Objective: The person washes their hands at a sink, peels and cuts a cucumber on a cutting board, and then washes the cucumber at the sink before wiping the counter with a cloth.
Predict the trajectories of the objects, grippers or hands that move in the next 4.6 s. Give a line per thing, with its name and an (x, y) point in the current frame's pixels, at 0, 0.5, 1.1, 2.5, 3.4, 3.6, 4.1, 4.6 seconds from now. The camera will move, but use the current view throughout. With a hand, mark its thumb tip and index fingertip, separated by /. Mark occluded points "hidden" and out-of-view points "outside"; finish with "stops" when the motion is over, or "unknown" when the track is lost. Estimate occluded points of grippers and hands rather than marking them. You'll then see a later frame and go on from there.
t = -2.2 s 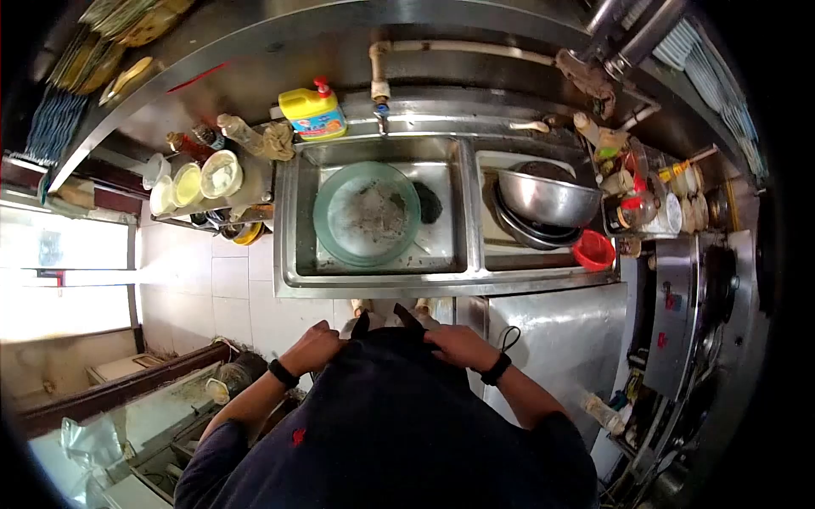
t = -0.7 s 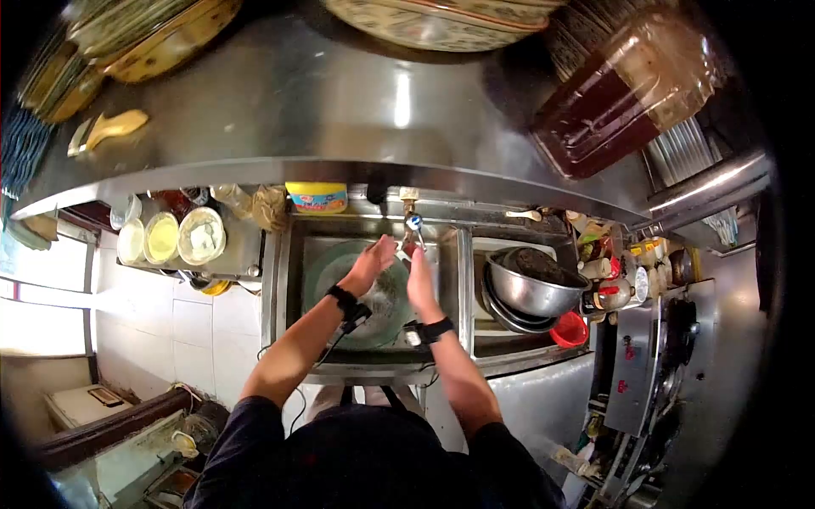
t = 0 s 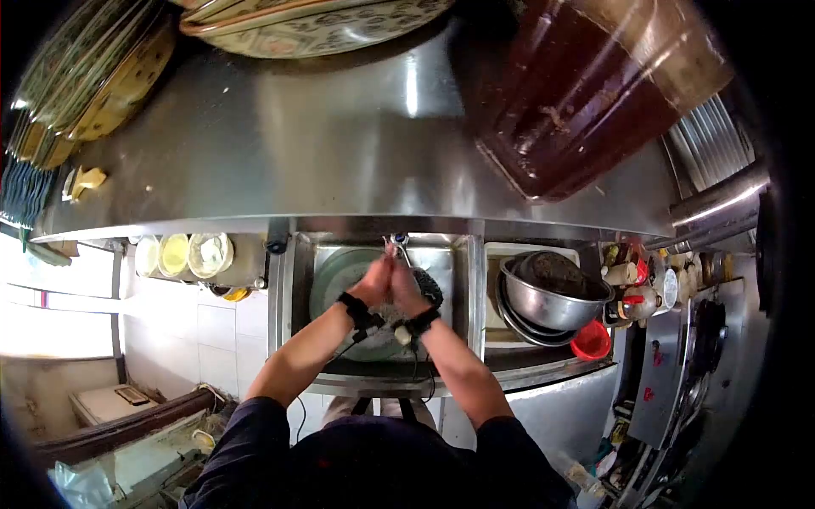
left hand: (389, 250)/(406, 261) (361, 236)/(363, 219) (309, 205)/(304, 203) (301, 279)/(342, 275) (303, 303)/(338, 300) (293, 308)/(333, 305) (290, 296)/(326, 295) (283, 308)/(323, 303)
right hand: (401, 248)/(387, 247) (358, 287)/(351, 270) (325, 214)/(332, 201) (286, 353)/(302, 308) (280, 355)/(289, 314) (302, 332)/(318, 291) (273, 336)/(282, 299) (300, 328)/(316, 293)

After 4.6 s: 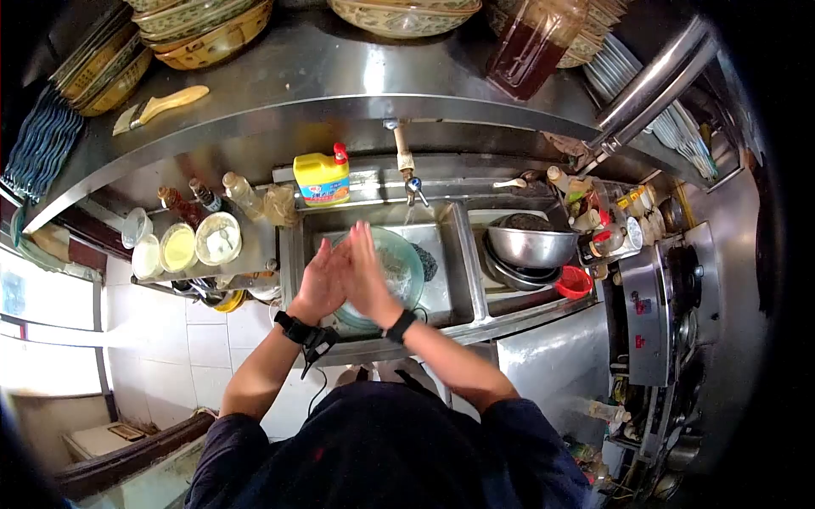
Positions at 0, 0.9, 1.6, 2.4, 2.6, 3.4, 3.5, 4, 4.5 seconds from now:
left hand: (330, 241)/(363, 236) (359, 242)/(388, 240) (376, 237)/(400, 233) (403, 262)/(397, 227) (408, 255)/(396, 222) (412, 262)/(412, 237) (412, 255)/(413, 232) (392, 218)/(393, 225) (389, 201)/(404, 206)
right hand: (343, 263)/(357, 228) (363, 258)/(375, 217) (383, 253)/(394, 225) (383, 253)/(385, 230) (381, 250)/(395, 225) (398, 244)/(382, 242) (402, 246)/(389, 243) (386, 231)/(380, 224) (395, 209)/(388, 205)

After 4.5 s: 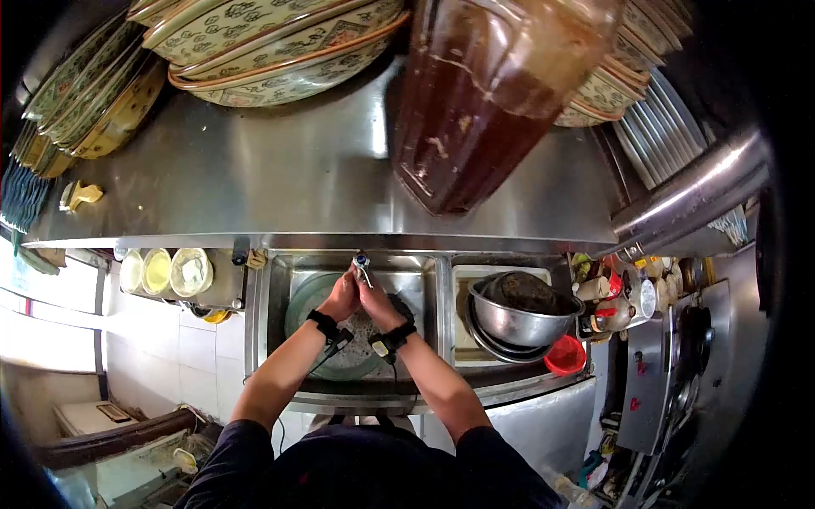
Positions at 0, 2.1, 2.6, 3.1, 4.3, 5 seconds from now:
left hand: (350, 261)/(369, 267) (363, 265)/(379, 275) (382, 279)/(386, 273) (354, 262)/(366, 266) (371, 268)/(389, 274) (323, 298)/(352, 296)
right hand: (357, 270)/(354, 261) (367, 270)/(354, 268) (394, 269)/(374, 270) (372, 266)/(364, 268) (394, 288)/(387, 280) (326, 319)/(341, 290)

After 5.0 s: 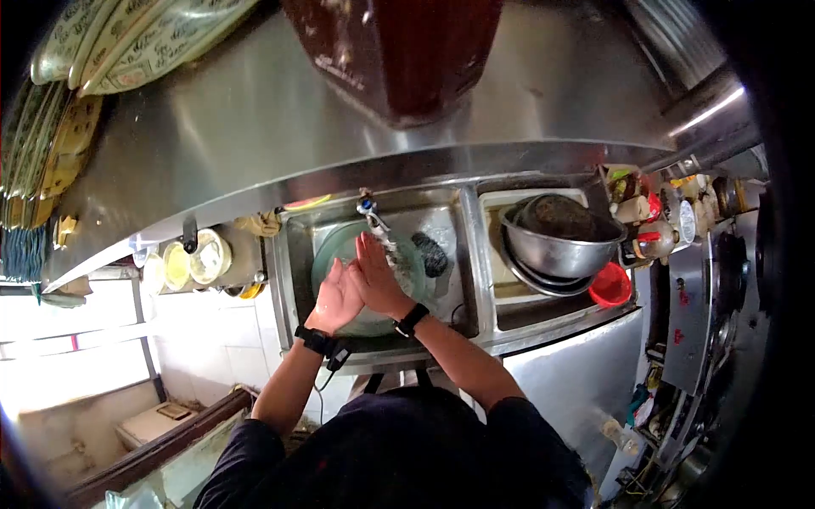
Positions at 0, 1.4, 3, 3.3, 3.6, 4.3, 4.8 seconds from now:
left hand: (337, 255)/(368, 246) (316, 268)/(342, 250) (214, 339)/(239, 319) (321, 233)/(360, 226) (379, 214)/(400, 207) (338, 210)/(363, 198) (373, 208)/(394, 217)
right hand: (346, 276)/(356, 241) (322, 295)/(326, 262) (390, 214)/(376, 215) (375, 237)/(373, 217) (416, 216)/(405, 208) (387, 206)/(377, 205) (377, 221)/(383, 209)

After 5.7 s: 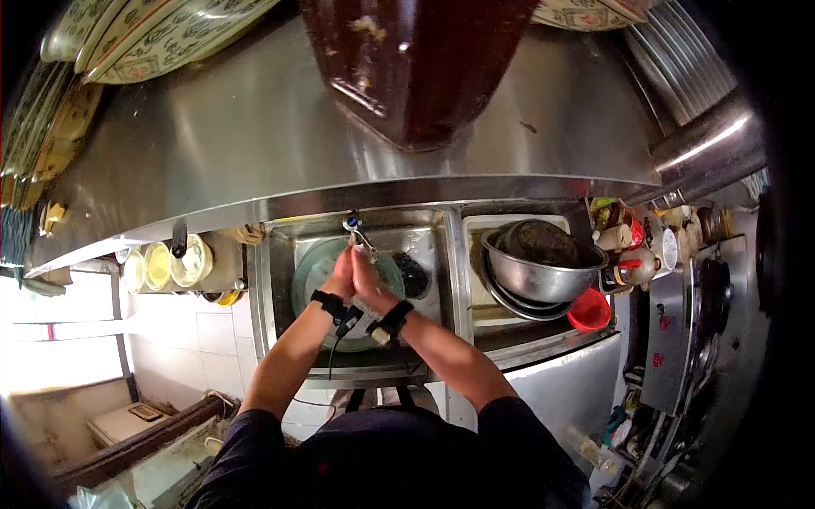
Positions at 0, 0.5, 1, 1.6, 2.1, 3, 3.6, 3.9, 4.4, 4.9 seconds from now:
left hand: (347, 239)/(369, 243) (360, 242)/(375, 233) (357, 239)/(381, 242) (355, 232)/(379, 241) (355, 226)/(379, 234) (359, 220)/(367, 217) (360, 221)/(384, 227) (362, 220)/(386, 231) (371, 223)/(386, 223) (378, 227)/(392, 234)
right hand: (356, 247)/(348, 243) (372, 232)/(363, 231) (368, 243)/(359, 237) (366, 243)/(352, 240) (374, 232)/(350, 238) (375, 221)/(354, 225) (367, 230)/(357, 232) (368, 224)/(358, 238) (373, 227)/(363, 233) (373, 227)/(358, 240)

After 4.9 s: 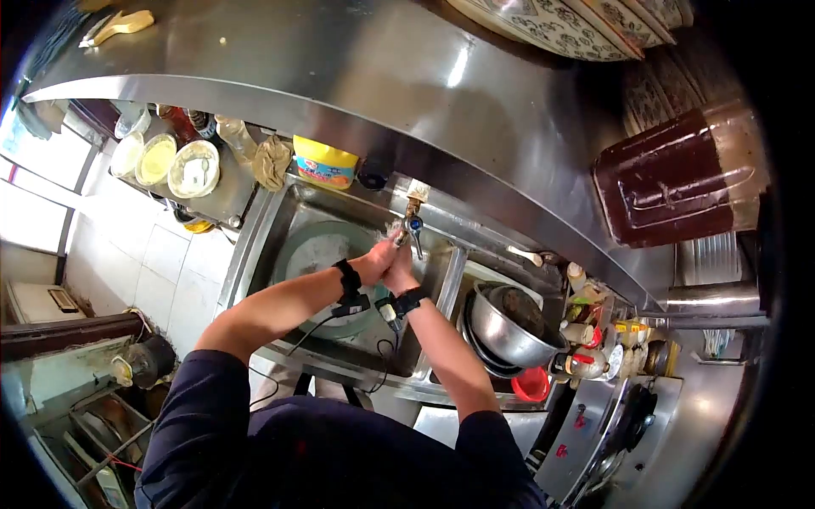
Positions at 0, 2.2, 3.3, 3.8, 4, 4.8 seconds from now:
left hand: (402, 234)/(406, 245) (321, 264)/(338, 255) (259, 222)/(339, 219) (307, 218)/(349, 227) (342, 224)/(368, 241) (381, 237)/(397, 236)
right hand: (401, 233)/(380, 237) (300, 265)/(320, 245) (428, 269)/(397, 246) (378, 228)/(364, 240) (385, 233)/(368, 240) (377, 239)/(387, 227)

